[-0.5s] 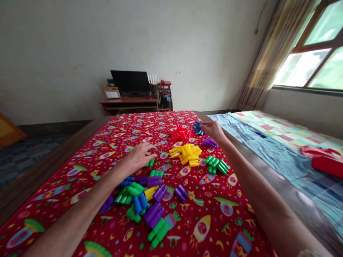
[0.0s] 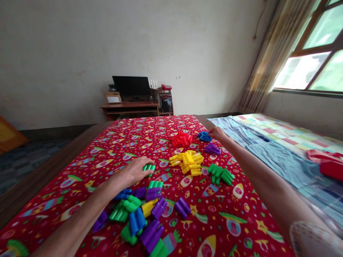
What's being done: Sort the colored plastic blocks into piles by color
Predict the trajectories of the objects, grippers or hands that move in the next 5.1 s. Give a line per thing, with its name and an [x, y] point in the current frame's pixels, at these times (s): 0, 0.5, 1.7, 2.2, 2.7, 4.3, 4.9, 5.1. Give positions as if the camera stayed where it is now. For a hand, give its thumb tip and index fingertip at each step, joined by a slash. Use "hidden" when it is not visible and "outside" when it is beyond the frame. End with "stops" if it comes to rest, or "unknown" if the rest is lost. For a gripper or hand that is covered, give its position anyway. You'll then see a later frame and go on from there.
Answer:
purple plastic block: [154, 193] [154, 193] [154, 193] [154, 193] [154, 193] [157, 179] [165, 167] [170, 164]
green plastic block: [149, 168] [150, 169] [149, 168] [149, 168] [141, 169] stops
left hand: [152, 171]/[154, 166] [152, 171]/[154, 167] [151, 171]/[154, 167] [151, 171]/[155, 167] [145, 170]/[152, 166] [155, 182]/[165, 173] [165, 171]/[170, 155] [170, 168]/[172, 150]
right hand: [210, 136]/[208, 135] [209, 140]/[206, 136] [193, 135]/[189, 135] [195, 132]/[195, 134] [179, 146]/[176, 150] [208, 132]/[205, 126] unknown

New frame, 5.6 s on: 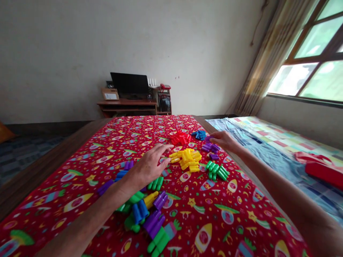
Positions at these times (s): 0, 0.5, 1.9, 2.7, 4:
purple plastic block: [209, 139] [208, 148] hidden hidden hidden
green plastic block: [156, 183] [156, 183] [156, 183] [183, 151] hidden
left hand: [169, 158]/[174, 148] [169, 159]/[175, 154] [142, 152]/[145, 150] [134, 158]/[138, 157] [130, 158]/[137, 158]
right hand: [208, 140]/[207, 142] [216, 152]/[215, 153] unknown

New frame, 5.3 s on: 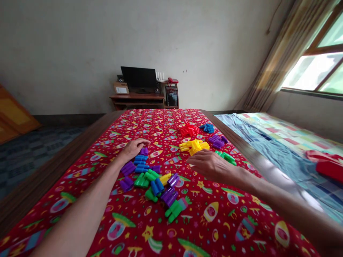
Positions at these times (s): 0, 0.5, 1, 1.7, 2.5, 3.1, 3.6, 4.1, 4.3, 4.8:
green plastic block: [152, 175] [188, 164] [220, 155] hidden hidden hidden hidden hidden hidden hidden
green plastic block: [142, 181] [142, 181] [142, 181] [142, 181] [219, 156] hidden hidden hidden hidden hidden
blue plastic block: [157, 186] [157, 186] [157, 186] [157, 186] [157, 186] [157, 186] [166, 170] [213, 114] [214, 121] hidden
right hand: [193, 168]/[190, 169] [149, 178]/[146, 178] [224, 158]/[218, 151] [159, 178]/[158, 178] [215, 160]/[211, 155] [195, 174]/[187, 170] [168, 173]/[166, 173] [211, 118]/[212, 119] [213, 124]/[214, 123] [209, 118]/[210, 123]

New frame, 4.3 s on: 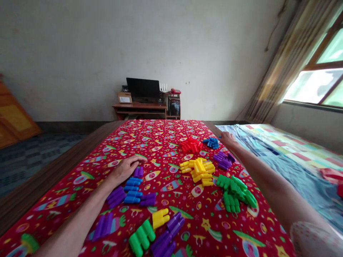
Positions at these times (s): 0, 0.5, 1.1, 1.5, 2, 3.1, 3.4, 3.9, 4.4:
purple plastic block: [138, 172] [138, 172] [138, 177] [215, 147] [222, 157] hidden hidden hidden hidden
purple plastic block: [116, 197] [116, 197] [116, 197] [116, 197] hidden [133, 198] [135, 207] [133, 204] hidden
purple plastic block: [103, 226] [103, 226] [103, 226] [103, 226] [103, 226] [120, 232] [121, 231] [122, 229] [124, 228]
blue plastic block: [133, 184] [133, 184] [133, 184] [133, 184] [133, 184] [158, 176] [212, 131] [212, 140] hidden
left hand: [141, 163]/[145, 163] [140, 163]/[146, 162] [128, 159]/[130, 147] [139, 162]/[143, 161] [134, 187]/[138, 176] [143, 195]/[148, 177] [148, 215]/[155, 199] [145, 205]/[150, 191] [142, 191]/[150, 185]
right hand: [218, 138]/[219, 137] [214, 132]/[216, 138] [142, 177]/[138, 180] [212, 150]/[208, 147] [224, 149]/[220, 149] [162, 181]/[158, 177] [210, 133]/[210, 131] [213, 136]/[212, 136] [159, 201]/[156, 199]

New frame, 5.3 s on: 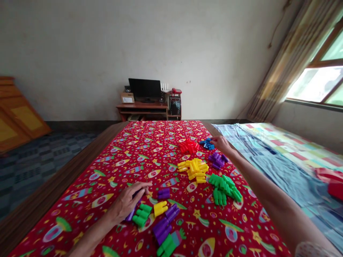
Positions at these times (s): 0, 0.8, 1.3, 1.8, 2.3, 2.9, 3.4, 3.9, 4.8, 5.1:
purple plastic block: [163, 193] [162, 196] [201, 156] [215, 159] hidden hidden hidden hidden hidden hidden
yellow plastic block: [160, 208] [160, 208] [160, 208] [160, 208] [160, 208] [160, 208] [160, 208] [160, 208] [163, 176] [183, 165]
purple plastic block: [172, 213] [172, 213] [172, 213] [172, 213] [170, 216] [224, 162] hidden hidden hidden hidden
purple plastic block: [162, 230] [162, 230] [162, 230] [162, 230] [162, 230] [162, 230] [162, 230] [157, 221] [163, 199] [163, 199]
green plastic block: [167, 246] [167, 246] [167, 246] [167, 246] [167, 246] [167, 246] [167, 246] [162, 242] [161, 223] [161, 223]
purple plastic block: hidden hidden hidden hidden hidden hidden hidden [140, 198] [147, 194] [147, 195]
left hand: [145, 189]/[151, 186] [145, 190]/[152, 186] [144, 190]/[151, 187] [144, 189]/[151, 189] [143, 189]/[151, 187] [143, 189]/[151, 189] [143, 190]/[151, 188] [147, 199]/[156, 189] [153, 200]/[153, 176] [154, 200]/[156, 178]
right hand: [210, 141]/[210, 142] [164, 197]/[162, 197] [199, 160]/[195, 155] [217, 154]/[215, 155] [172, 222]/[169, 217] [224, 165]/[225, 163] [216, 165]/[218, 168] [159, 254]/[150, 226] [165, 181]/[165, 184] [181, 173]/[183, 171]

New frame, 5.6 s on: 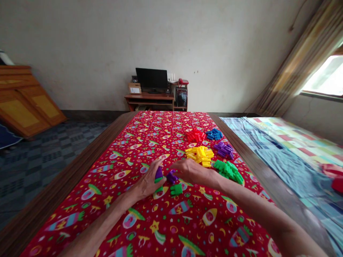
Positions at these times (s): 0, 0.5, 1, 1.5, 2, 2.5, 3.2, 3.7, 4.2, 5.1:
purple plastic block: [172, 177] [174, 170] [213, 141] [223, 147] hidden hidden hidden hidden hidden hidden
green plastic block: [159, 183] [159, 183] [159, 183] [159, 183] [159, 183] [159, 183] [159, 183] [159, 184] [159, 184] [168, 168]
purple plastic block: [159, 173] [158, 172] [159, 171] [159, 171] [157, 173] [185, 149] [224, 147] hidden hidden hidden
purple plastic block: hidden hidden hidden hidden [145, 190] [145, 190] [147, 187] [174, 182] [223, 149] [228, 147]
left hand: [164, 177]/[164, 158] [159, 173]/[162, 157] [160, 173]/[166, 164] [160, 172]/[165, 166] [149, 160]/[152, 153] [152, 162]/[155, 159] [143, 193]/[154, 178] [173, 189]/[175, 170] [159, 189]/[164, 175] [165, 172]/[165, 160]
right hand: [176, 173]/[175, 174] [178, 172]/[175, 174] [218, 144]/[213, 141] [232, 145]/[227, 146] [170, 172]/[164, 174] [182, 157]/[178, 152] [225, 146]/[224, 148] [176, 195]/[167, 181] [221, 152]/[216, 145] [201, 154]/[196, 153]

